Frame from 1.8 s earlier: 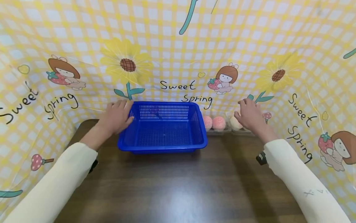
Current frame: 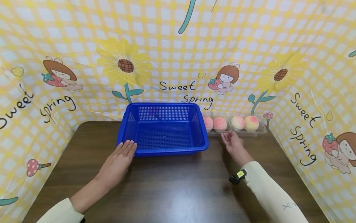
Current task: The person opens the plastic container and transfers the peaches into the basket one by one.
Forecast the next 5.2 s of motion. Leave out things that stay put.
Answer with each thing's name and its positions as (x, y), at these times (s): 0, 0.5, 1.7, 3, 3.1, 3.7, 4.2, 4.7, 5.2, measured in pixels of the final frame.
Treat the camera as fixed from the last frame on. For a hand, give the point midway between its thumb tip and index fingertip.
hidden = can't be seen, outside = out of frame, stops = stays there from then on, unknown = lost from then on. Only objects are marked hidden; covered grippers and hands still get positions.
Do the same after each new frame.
clear plastic clamshell container: (216, 125) (217, 128) (223, 148) (223, 150) (224, 150) (224, 163) (210, 173) (183, 174) (173, 176)
pink peach: (220, 124) (221, 128) (229, 148) (230, 150) (230, 150) (232, 163) (219, 173) (193, 174) (183, 175)
pink peach: (207, 124) (208, 127) (214, 149) (214, 150) (215, 150) (214, 163) (200, 172) (174, 175) (163, 177)
left hand: (127, 150) (127, 149) (129, 150) (199, 154) (200, 154) (200, 168) (182, 179) (155, 180) (144, 184)
right hand: (222, 130) (223, 135) (234, 156) (233, 144) (233, 145) (236, 158) (224, 170) (199, 171) (190, 171)

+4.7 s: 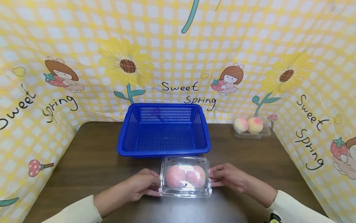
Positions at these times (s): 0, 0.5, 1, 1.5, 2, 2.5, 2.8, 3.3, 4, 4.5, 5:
clear plastic clamshell container: (185, 177) (175, 179) (174, 177) stops
pink peach: (195, 177) (185, 177) (184, 176) (184, 176) stops
pink peach: (176, 177) (165, 179) (164, 178) stops
left hand: (156, 182) (145, 187) (145, 185) (145, 180) (176, 178) (183, 179) stops
right hand: (202, 174) (192, 174) (190, 172) (191, 171) (194, 180) (194, 182) stops

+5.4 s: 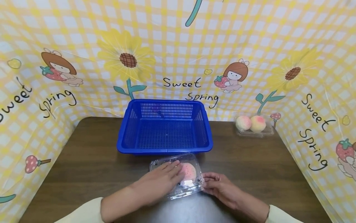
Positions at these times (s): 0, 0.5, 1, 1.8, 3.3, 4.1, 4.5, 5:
clear plastic clamshell container: (177, 176) (178, 184) (176, 186) (172, 180) stops
pink peach: (187, 172) (185, 174) (181, 175) (173, 168) stops
pink peach: (166, 182) (169, 193) (171, 195) (173, 190) hidden (172, 188) stops
left hand: (174, 176) (170, 190) (169, 196) (176, 188) (176, 191) (178, 188) stops
right hand: (196, 180) (196, 173) (195, 172) (188, 186) (188, 192) stops

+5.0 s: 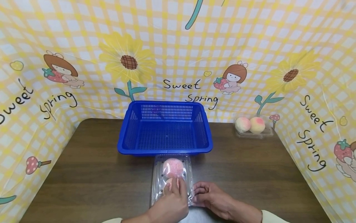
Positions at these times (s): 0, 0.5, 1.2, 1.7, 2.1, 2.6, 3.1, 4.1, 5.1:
clear plastic clamshell container: (172, 181) (172, 182) (175, 185) (171, 187) (167, 185) (162, 183) (161, 184) stops
pink peach: (173, 168) (173, 169) (175, 174) (178, 174) (178, 173) stops
pink peach: (172, 188) (172, 189) (178, 196) (179, 196) (180, 194) (180, 191) stops
left hand: (176, 189) (175, 188) (160, 197) unknown
right hand: (187, 194) (186, 196) (190, 200) (192, 201) (192, 199) (192, 197) (195, 183) (174, 168) (171, 169)

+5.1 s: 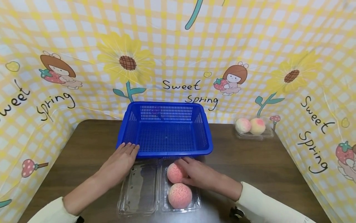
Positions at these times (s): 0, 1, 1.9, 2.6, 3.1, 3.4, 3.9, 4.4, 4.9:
pink peach: (177, 173) (183, 172) (191, 168) (187, 149) (178, 132) (169, 122) (155, 111) (144, 113) (143, 117)
right hand: (171, 171) (179, 174) (186, 167) (181, 148) (172, 131) (164, 121) (149, 111) (138, 113) (137, 118)

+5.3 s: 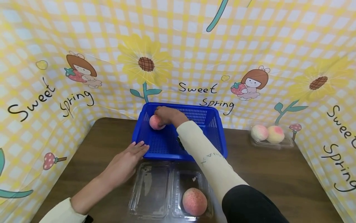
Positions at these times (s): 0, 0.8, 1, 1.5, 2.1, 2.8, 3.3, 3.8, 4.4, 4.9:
pink peach: (195, 202) (195, 202) (195, 202) (195, 202) (195, 202) (193, 201) (192, 198) (191, 198) (191, 195) (196, 187)
right hand: (151, 121) (150, 119) (148, 120) (163, 154) (179, 196) (183, 198) (180, 199) (181, 197) (182, 195) (187, 187)

